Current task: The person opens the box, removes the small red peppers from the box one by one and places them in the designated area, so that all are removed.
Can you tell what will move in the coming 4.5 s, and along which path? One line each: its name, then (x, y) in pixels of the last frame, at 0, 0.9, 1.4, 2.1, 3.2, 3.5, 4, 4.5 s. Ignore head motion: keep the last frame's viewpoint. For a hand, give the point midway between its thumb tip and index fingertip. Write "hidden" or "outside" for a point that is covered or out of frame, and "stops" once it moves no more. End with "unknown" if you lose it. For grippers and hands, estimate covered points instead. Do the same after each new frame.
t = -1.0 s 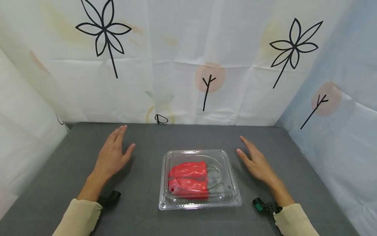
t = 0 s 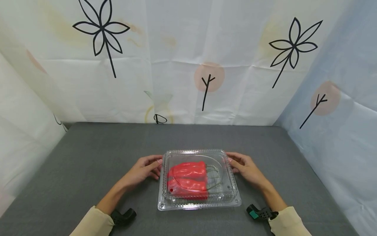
clear plastic clamshell box: (198, 180) (192, 170) (190, 170) stops
small red pepper: (190, 170) (185, 162) stops
small red pepper: (189, 187) (183, 178) stops
left hand: (162, 161) (158, 156) (157, 155) stops
right hand: (226, 158) (223, 156) (223, 165) (221, 179) (222, 178) (223, 179) (220, 178) (219, 179)

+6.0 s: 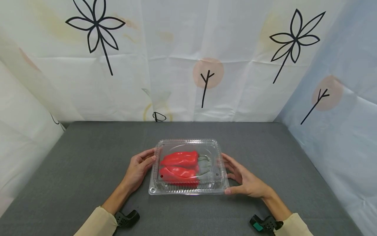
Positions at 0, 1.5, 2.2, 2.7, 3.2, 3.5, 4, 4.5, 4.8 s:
clear plastic clamshell box: (188, 168) (201, 169) (204, 167) (205, 164) stops
small red pepper: (182, 159) (193, 160) (196, 159) (197, 156) stops
small red pepper: (180, 175) (192, 179) (194, 176) (196, 172) stops
left hand: (155, 154) (167, 159) (168, 161) (169, 163) (171, 164) (176, 170) (177, 169) (177, 167) (175, 165)
right hand: (223, 172) (230, 164) (231, 163) (233, 161) (233, 160) (233, 159) (233, 159) (232, 161) (231, 162)

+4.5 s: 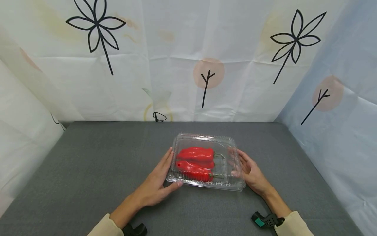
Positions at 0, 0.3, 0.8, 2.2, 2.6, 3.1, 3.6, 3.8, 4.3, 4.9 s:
small red pepper: (197, 155) (197, 154) (197, 155) (197, 159) (196, 163) (194, 166) (195, 168) stops
small red pepper: (196, 170) (195, 170) (195, 170) (196, 178) (196, 183) (195, 187) (196, 189) stops
left hand: (177, 167) (175, 165) (174, 166) (173, 155) (173, 138) (171, 128) (172, 129) (172, 130) (172, 134) unknown

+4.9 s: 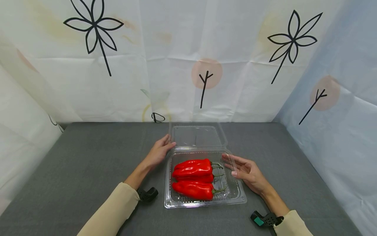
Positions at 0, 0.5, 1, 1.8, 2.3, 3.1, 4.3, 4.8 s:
small red pepper: (194, 169) (194, 169) (194, 169) (194, 169) (194, 171) (194, 166) (121, 130) (104, 139)

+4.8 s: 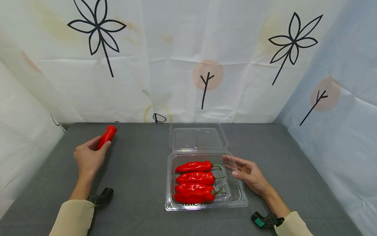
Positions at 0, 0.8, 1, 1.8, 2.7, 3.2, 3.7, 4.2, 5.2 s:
small red pepper: (105, 140) (103, 145) stops
left hand: (101, 138) (98, 143) (98, 144) (98, 143) (106, 129) (130, 133) (153, 142) (166, 151) (188, 172)

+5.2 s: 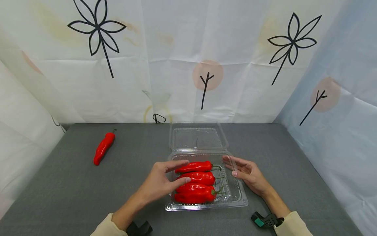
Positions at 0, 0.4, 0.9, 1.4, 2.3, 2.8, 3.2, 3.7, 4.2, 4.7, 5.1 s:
small red pepper: (196, 197) (196, 197) (196, 196) (197, 196) (197, 191) (197, 181) (195, 178) (193, 174) (190, 171) (183, 161) (169, 149)
left hand: (188, 172) (195, 184) (196, 192) (198, 198) (196, 191) (194, 181) (194, 179) (192, 175) (190, 172) (181, 162) (166, 149)

